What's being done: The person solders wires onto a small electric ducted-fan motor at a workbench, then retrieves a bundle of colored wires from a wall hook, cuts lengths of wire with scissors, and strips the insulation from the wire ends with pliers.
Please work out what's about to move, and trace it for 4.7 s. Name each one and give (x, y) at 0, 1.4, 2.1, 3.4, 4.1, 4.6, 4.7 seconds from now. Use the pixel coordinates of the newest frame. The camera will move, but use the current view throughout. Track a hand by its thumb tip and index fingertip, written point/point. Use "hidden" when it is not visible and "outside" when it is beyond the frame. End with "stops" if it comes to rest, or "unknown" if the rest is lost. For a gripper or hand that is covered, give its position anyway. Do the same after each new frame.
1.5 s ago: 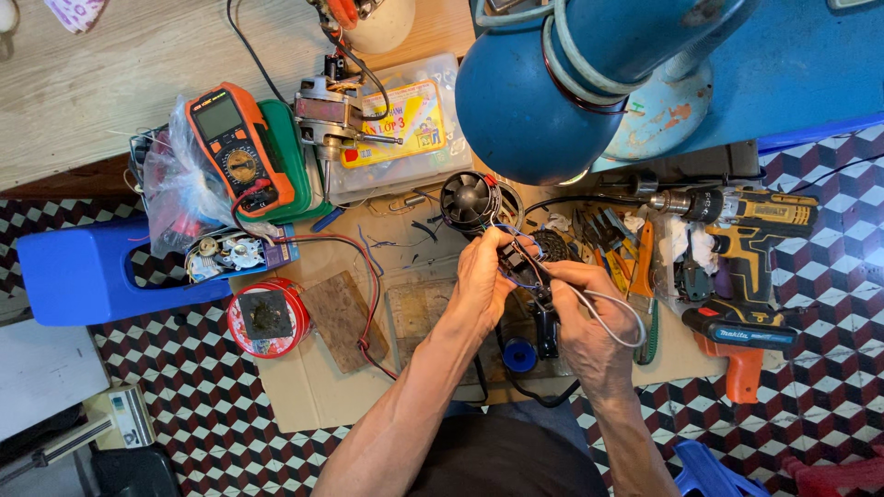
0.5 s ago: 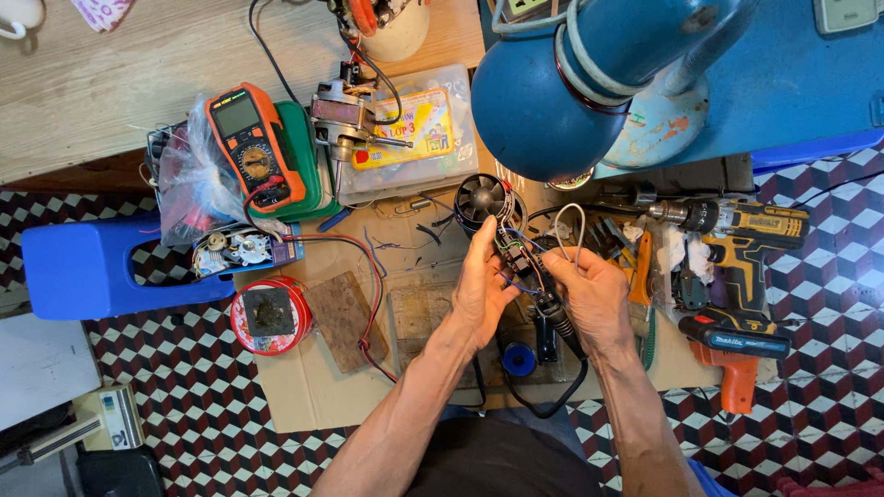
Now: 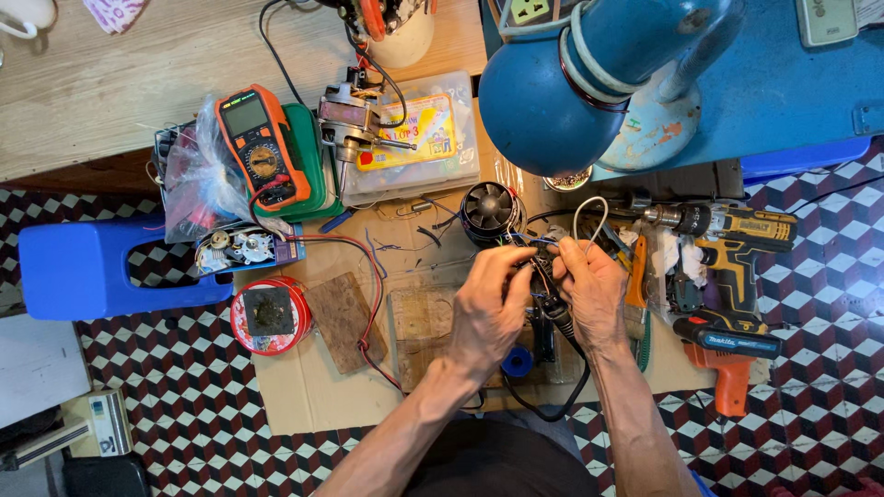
yellow-handled pliers: hidden (608, 273) (614, 253) (594, 235) (579, 233) stops
left hand: (517, 271)/(519, 252) (527, 216)/(525, 209) (534, 217)/(532, 210) (541, 207)/(541, 199) stops
right hand: (567, 243)/(555, 248) (595, 298)/(603, 285) (592, 281)/(608, 248) (607, 254)/(606, 214) (595, 254)/(588, 197) stops

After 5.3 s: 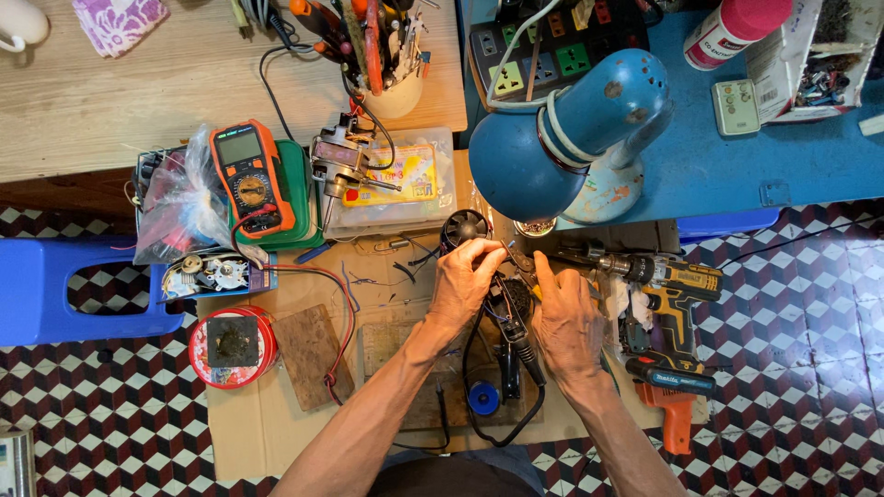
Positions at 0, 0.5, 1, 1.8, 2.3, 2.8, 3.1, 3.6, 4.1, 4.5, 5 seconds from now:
yellow-handled pliers: (533, 279) (538, 280) (536, 277) (537, 275) (542, 270) (538, 273) (536, 273) (535, 277) (527, 282) (558, 282) (563, 294)
right hand: (548, 300)/(541, 255) (542, 293)/(538, 268) (538, 287)/(540, 258) (542, 289)/(534, 260) (546, 273)/(537, 254) (530, 278)/(528, 267) (523, 278)/(524, 295) (518, 280)/(520, 305) (514, 285)/(497, 284) (550, 295)/(539, 298) (554, 311)/(571, 296)

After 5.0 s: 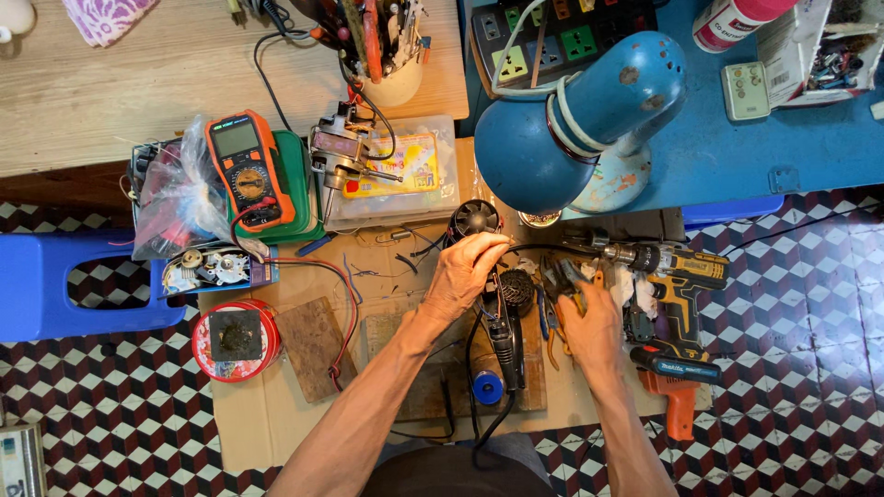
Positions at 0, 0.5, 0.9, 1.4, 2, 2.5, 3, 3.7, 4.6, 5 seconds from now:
left hand: (500, 247)/(504, 238) (500, 248)/(504, 238) (502, 248)/(505, 239) (503, 250)/(506, 241) (506, 249)/(507, 237) (510, 250)/(508, 242) (456, 213)/(477, 206) (474, 230)/(463, 206) (515, 249)/(514, 244) (515, 247)/(515, 242)
right hand: (559, 300)/(576, 284) (514, 245)/(517, 231) (525, 240)/(526, 228) (525, 241)/(518, 234) (532, 241)/(522, 240) (537, 246)/(528, 239) (520, 250)/(517, 245) (530, 253)/(526, 247) (535, 245)/(531, 237) (531, 243)/(527, 239)

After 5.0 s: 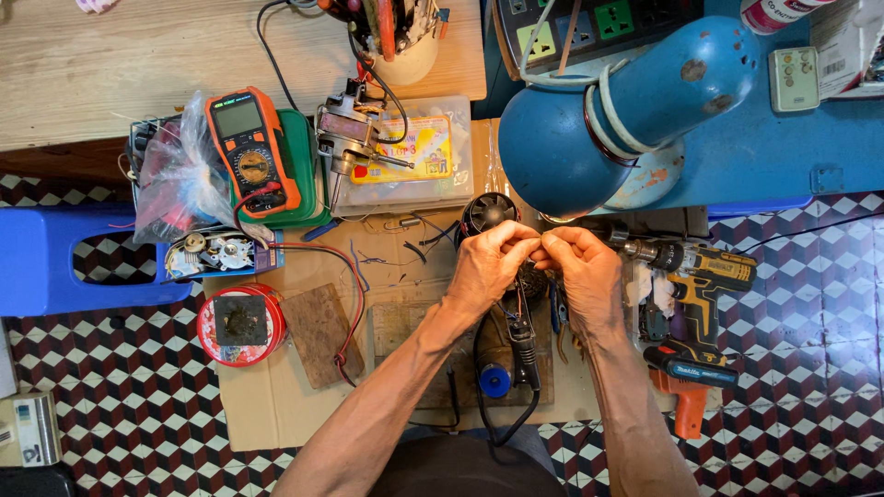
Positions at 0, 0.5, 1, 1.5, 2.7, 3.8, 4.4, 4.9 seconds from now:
black ducted-fan motor assembly with wired handle: (511, 276) (511, 276) (518, 286) (517, 289) (504, 256) (496, 252) (514, 250) (524, 260)
left hand: (533, 242)/(533, 237) (531, 241)/(533, 236) (538, 247)/(539, 241) (545, 246)/(549, 234) (507, 266)/(503, 253) (436, 326)/(433, 317) (416, 287)/(407, 271) (437, 235)/(441, 236)
right hand: (550, 238)/(545, 233) (550, 236)/(543, 233) (565, 242)/(556, 240) (592, 332)/(566, 332) (520, 333)/(521, 296) (634, 311)/(620, 307) (529, 319)/(565, 264) (513, 304)/(534, 271)

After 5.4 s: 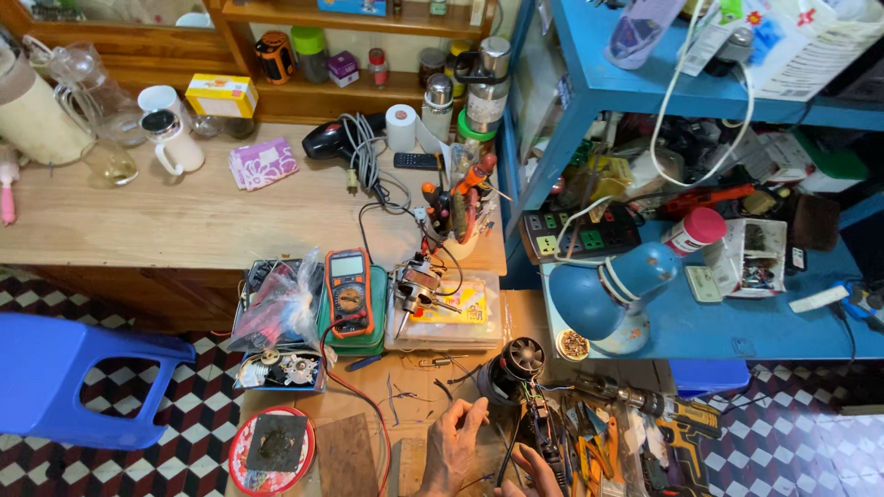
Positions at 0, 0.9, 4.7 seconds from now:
left hand: (481, 403)/(480, 420) outside unknown
right hand: (506, 469)/(526, 440) outside unknown

